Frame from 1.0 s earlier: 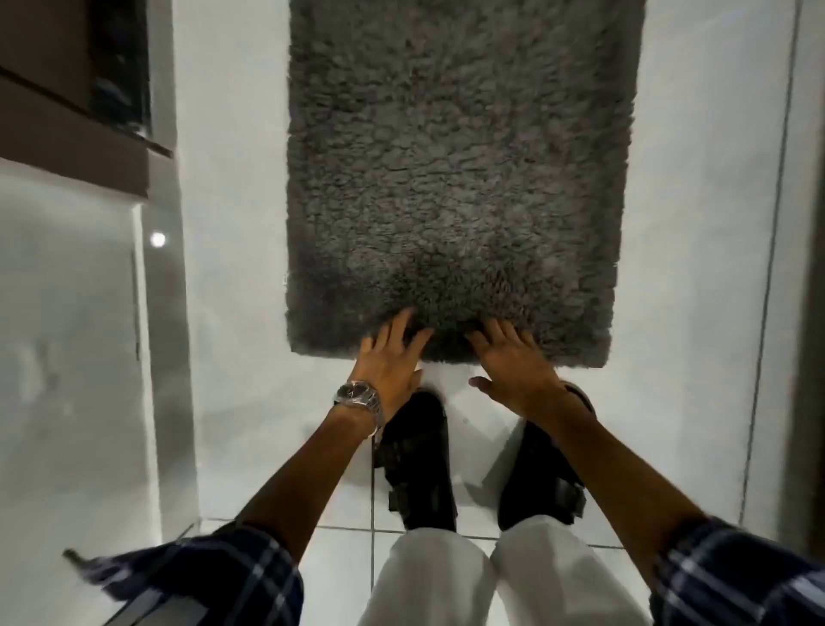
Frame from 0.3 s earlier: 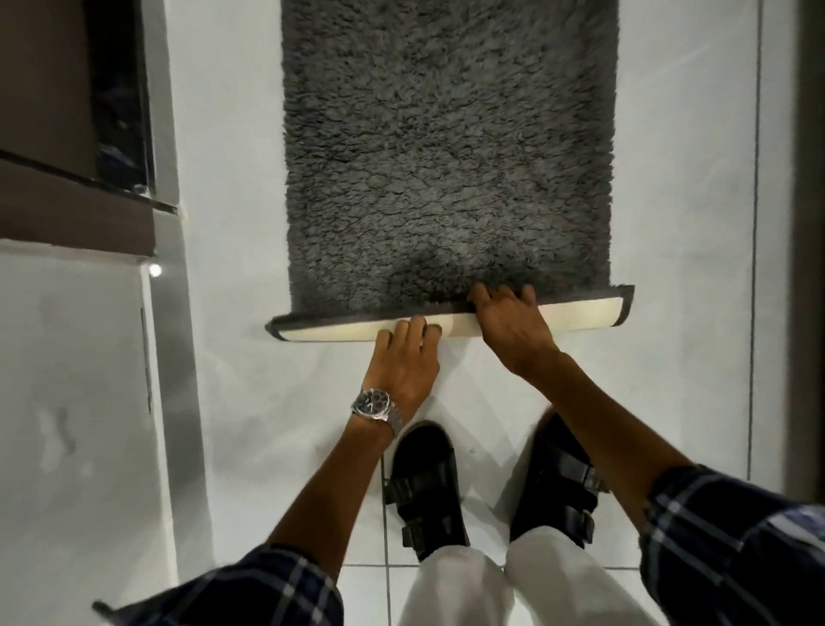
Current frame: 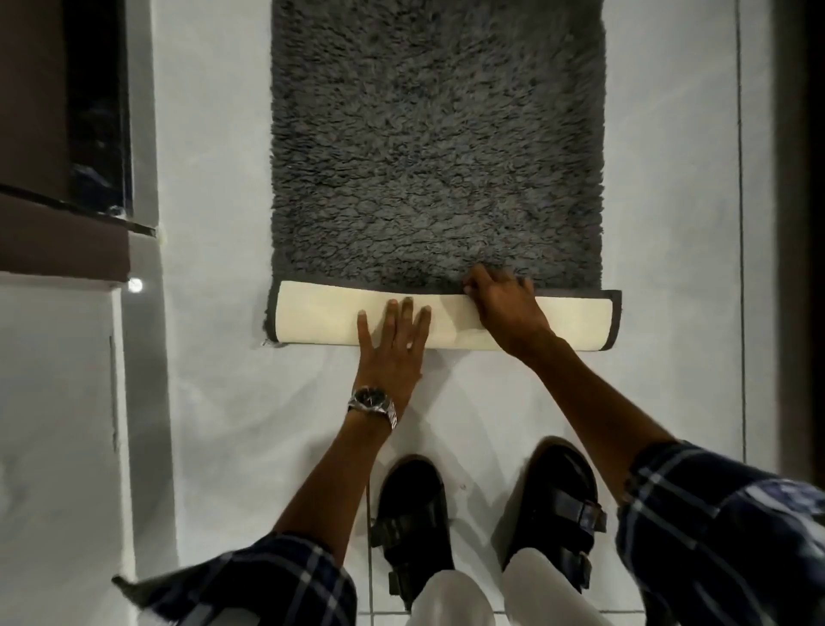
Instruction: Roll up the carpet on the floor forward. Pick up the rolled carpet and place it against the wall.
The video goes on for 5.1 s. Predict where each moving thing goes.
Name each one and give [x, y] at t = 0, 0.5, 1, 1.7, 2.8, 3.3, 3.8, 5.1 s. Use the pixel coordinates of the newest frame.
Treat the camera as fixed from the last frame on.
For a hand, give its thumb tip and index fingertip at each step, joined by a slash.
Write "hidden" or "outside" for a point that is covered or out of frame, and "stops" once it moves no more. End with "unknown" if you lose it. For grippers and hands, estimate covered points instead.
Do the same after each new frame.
gray shaggy carpet with cream backing: [440, 181] [438, 141] [438, 97] [437, 45] outside outside outside outside
left hand: [414, 369]/[416, 308] [419, 304]/[409, 258] [419, 256]/[409, 196] [412, 137]/[400, 77] outside outside outside outside
right hand: [476, 295]/[472, 285] [461, 295]/[467, 264] [461, 276]/[459, 214] [435, 112]/[467, 81] outside outside outside outside

